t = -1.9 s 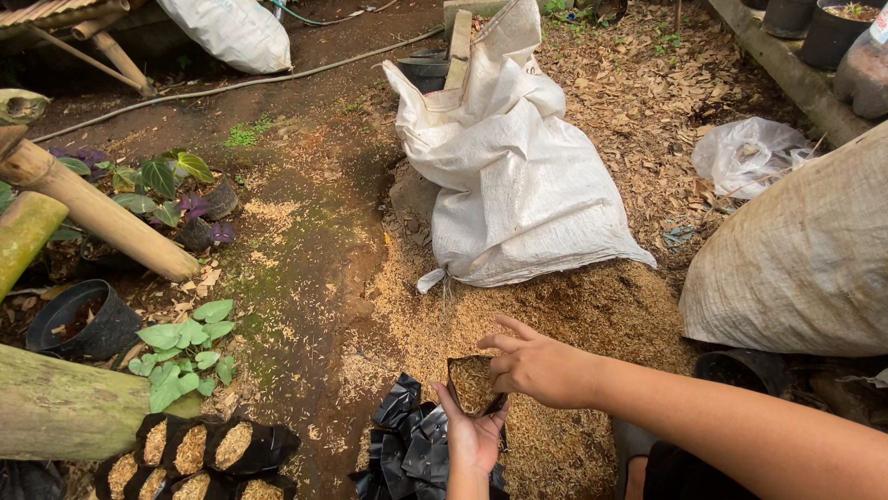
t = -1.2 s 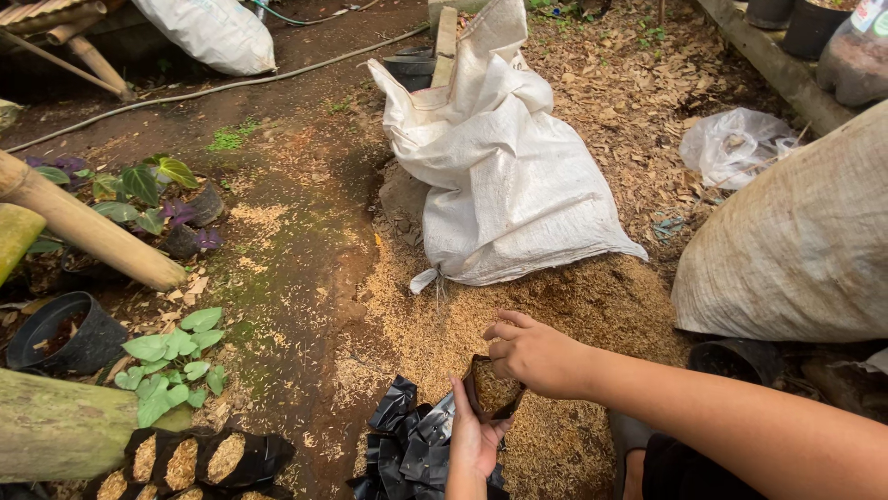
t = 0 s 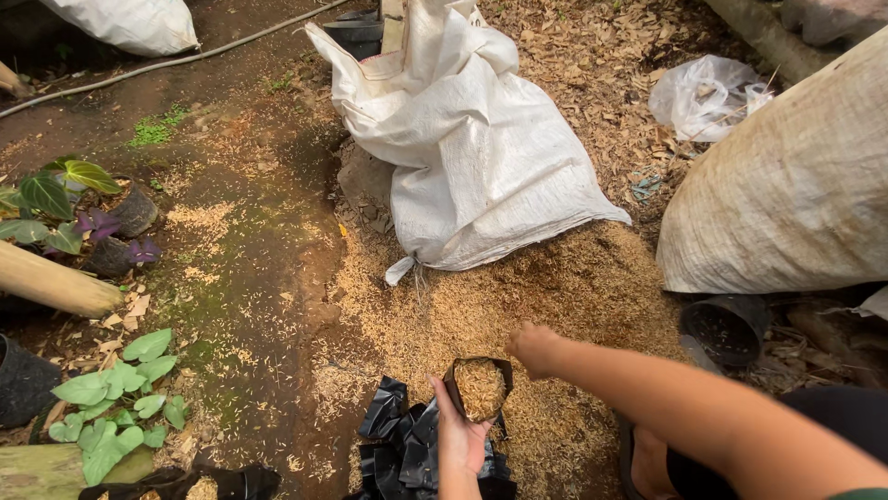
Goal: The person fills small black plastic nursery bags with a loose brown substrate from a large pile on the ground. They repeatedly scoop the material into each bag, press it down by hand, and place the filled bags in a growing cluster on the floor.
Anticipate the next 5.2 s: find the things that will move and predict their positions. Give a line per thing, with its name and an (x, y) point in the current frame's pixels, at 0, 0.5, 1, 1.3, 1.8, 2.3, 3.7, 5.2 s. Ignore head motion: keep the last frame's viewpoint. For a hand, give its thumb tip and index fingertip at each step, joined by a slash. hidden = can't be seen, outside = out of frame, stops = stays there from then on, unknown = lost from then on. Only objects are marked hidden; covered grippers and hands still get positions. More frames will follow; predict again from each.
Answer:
black plastic nursery bag: (479, 389) (482, 393) (475, 384) (493, 378) (496, 383) (495, 381) (482, 386) outside
left hand: (430, 382)/(464, 367) (435, 388)/(472, 373) (431, 383)/(465, 368) (450, 375)/(487, 359) (450, 375)/(488, 358) (446, 379)/(483, 361) (435, 379)/(475, 358) outside
right hand: (534, 374)/(511, 351) (516, 419)/(500, 409) (509, 337)/(499, 322) (500, 384)/(481, 358) (510, 385)/(488, 364) (500, 373)/(485, 356) (522, 363)/(493, 362) (279, 484)/(260, 467)

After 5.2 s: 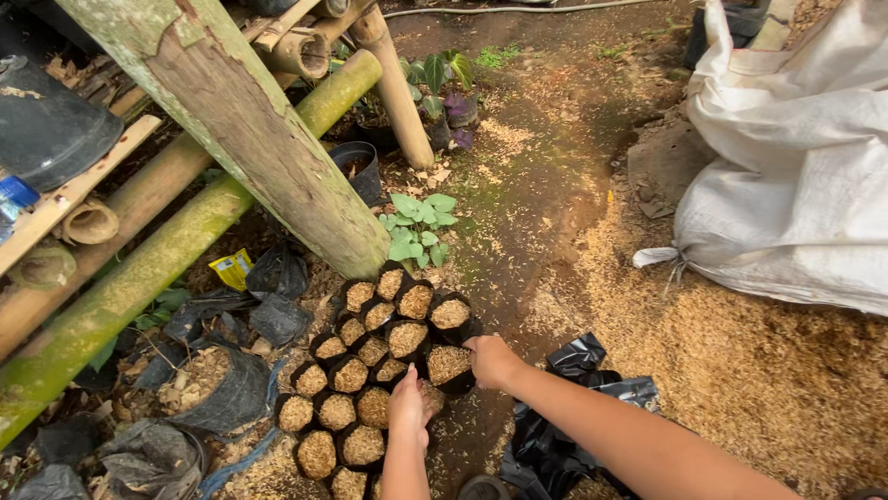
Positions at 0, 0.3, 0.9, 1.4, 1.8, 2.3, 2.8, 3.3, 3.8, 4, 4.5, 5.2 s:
black plastic nursery bag: hidden hidden hidden hidden hidden (575, 411) (646, 375) (755, 406) (810, 372) (786, 408) (772, 415) (788, 432)
left hand: (412, 365)/(416, 374) (434, 364)/(423, 377) (422, 367)/(426, 376) (428, 362)/(409, 363) (540, 375)/(536, 369) (566, 432)/(561, 436) (609, 381)/(615, 386) (728, 394)/(742, 399) (760, 394)/(765, 402) (777, 408)/(769, 421) (800, 435)/(743, 439) (775, 429)/(770, 410)
right hand: (475, 367)/(466, 345) (464, 360)/(464, 347) (459, 359)/(459, 360) (460, 356)/(466, 353) (552, 386)/(560, 388) (586, 427)/(583, 427) (654, 363)/(659, 355) (805, 382)/(806, 359) (884, 371)/outside (849, 403)/(844, 394) (799, 419)/(800, 417) (801, 429)/(796, 411)

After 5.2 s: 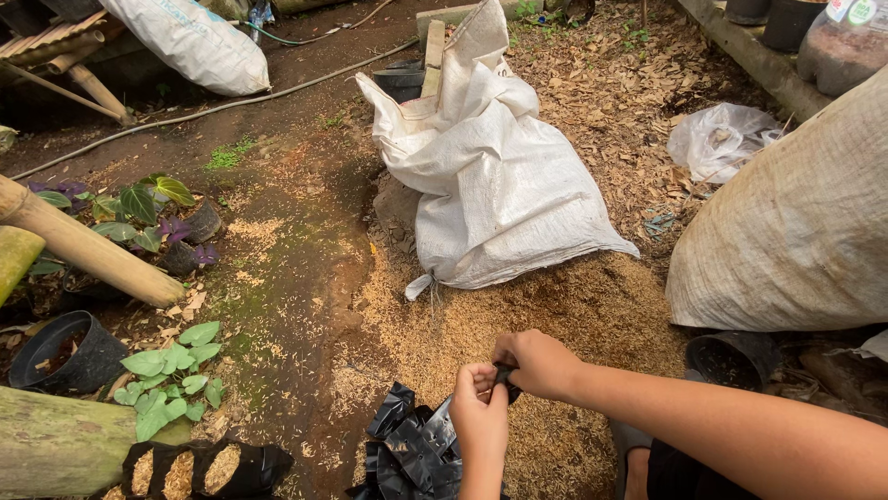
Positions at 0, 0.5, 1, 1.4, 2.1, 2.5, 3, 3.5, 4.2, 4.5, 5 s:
black plastic nursery bag: (505, 381) (505, 374) (494, 371) (491, 378) (492, 410) (500, 389) (490, 389) (483, 375) (486, 367) (484, 366) (471, 397)
left hand: (501, 382)/(492, 370) (487, 400)/(476, 385) (483, 399)/(487, 366) (485, 403)/(492, 392) (481, 419)/(478, 413) (502, 422)/(484, 381) (506, 435)/(487, 383) (454, 385)/(466, 377) (470, 390)/(478, 383) (472, 393)/(476, 384) (443, 391)/(466, 375)
right hand: (507, 375)/(502, 362) (522, 358)/(518, 345) (518, 368)/(505, 350) (514, 410)/(515, 402) (524, 429)/(522, 425) (503, 414)/(496, 401) (505, 421)/(497, 413) (487, 398)/(482, 387) (493, 375)/(494, 367) (485, 379)/(482, 362) (486, 412)/(480, 404)

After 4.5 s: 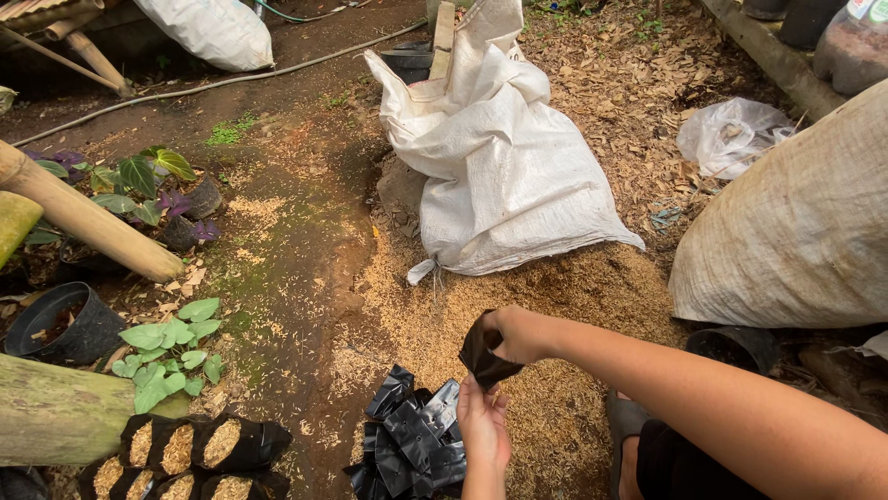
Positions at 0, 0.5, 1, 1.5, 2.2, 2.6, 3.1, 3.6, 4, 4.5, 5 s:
black plastic nursery bag: (487, 353) (473, 383) (476, 388) (477, 385) (483, 385) (461, 384) (448, 387) (458, 387) (478, 392) (470, 397) (489, 388)
left hand: (473, 379)/(477, 371) (445, 377)/(468, 361) (452, 384)/(475, 372) (458, 383)/(474, 370) (465, 378)/(477, 363) (439, 374)/(451, 360) (425, 371)/(436, 358) (437, 375)/(448, 361) (459, 382)/(469, 371) (446, 395)/(458, 380) (469, 376)/(480, 361)
right hand: (489, 366)/(486, 349) (488, 398)/(482, 390) (488, 406)/(476, 397) (495, 410)/(476, 404) (506, 400)/(501, 399) (549, 331)/(526, 327) (461, 345)/(451, 310) (509, 400)/(490, 382) (526, 382)/(515, 342) (525, 360)/(523, 349) (480, 383)/(466, 354)

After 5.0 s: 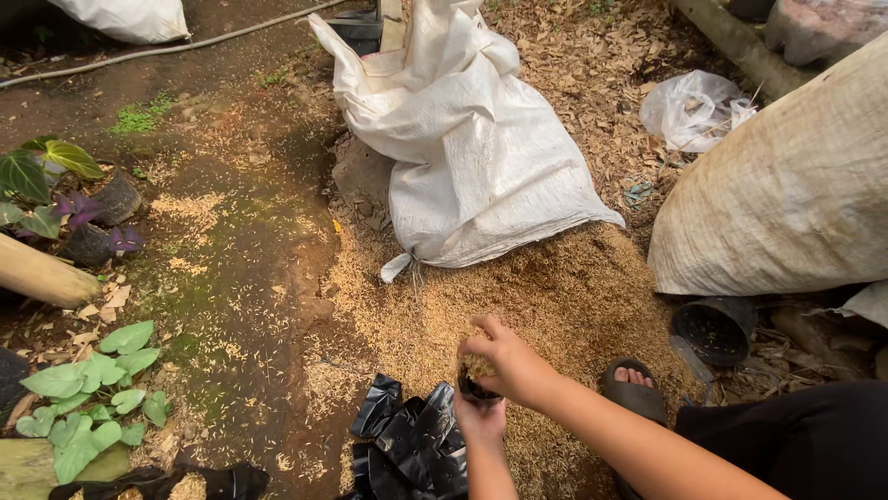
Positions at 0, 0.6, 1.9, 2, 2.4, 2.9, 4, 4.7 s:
black plastic nursery bag: (479, 382) (488, 358) (466, 373) (468, 369) (482, 345) (489, 350) (495, 357) (473, 347)
left hand: (457, 372)/(466, 355) (467, 363)/(479, 346) (443, 376)/(453, 360) (441, 372)/(450, 355) (457, 354)/(464, 336) (463, 350)/(474, 336) (460, 347)/(482, 335) (431, 357)/(464, 339)
right hand: (479, 382)/(461, 352) (507, 367)/(495, 358) (534, 391)/(511, 375) (534, 368)/(530, 370) (518, 333)/(506, 310) (507, 355)/(479, 336) (497, 335)/(488, 338) (490, 340)/(481, 339)

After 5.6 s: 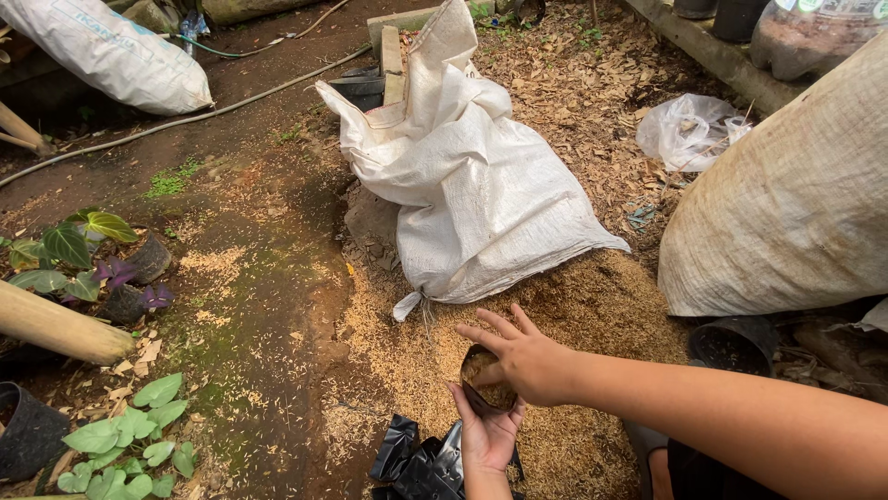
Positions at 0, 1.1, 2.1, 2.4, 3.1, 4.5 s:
black plastic nursery bag: (487, 381) (485, 365) (477, 399) (485, 401) (475, 392) (463, 397)
left hand: (449, 388)/(478, 369) (427, 401)/(474, 364) (422, 408)/(465, 376) (431, 403)/(475, 377) (440, 395)/(476, 374) (421, 413)/(442, 386)
right hand: (513, 391)/(470, 385) (501, 332)/(489, 332) (499, 392)/(452, 381) (483, 380)/(465, 368) (510, 386)/(486, 413) (492, 375)/(479, 358)

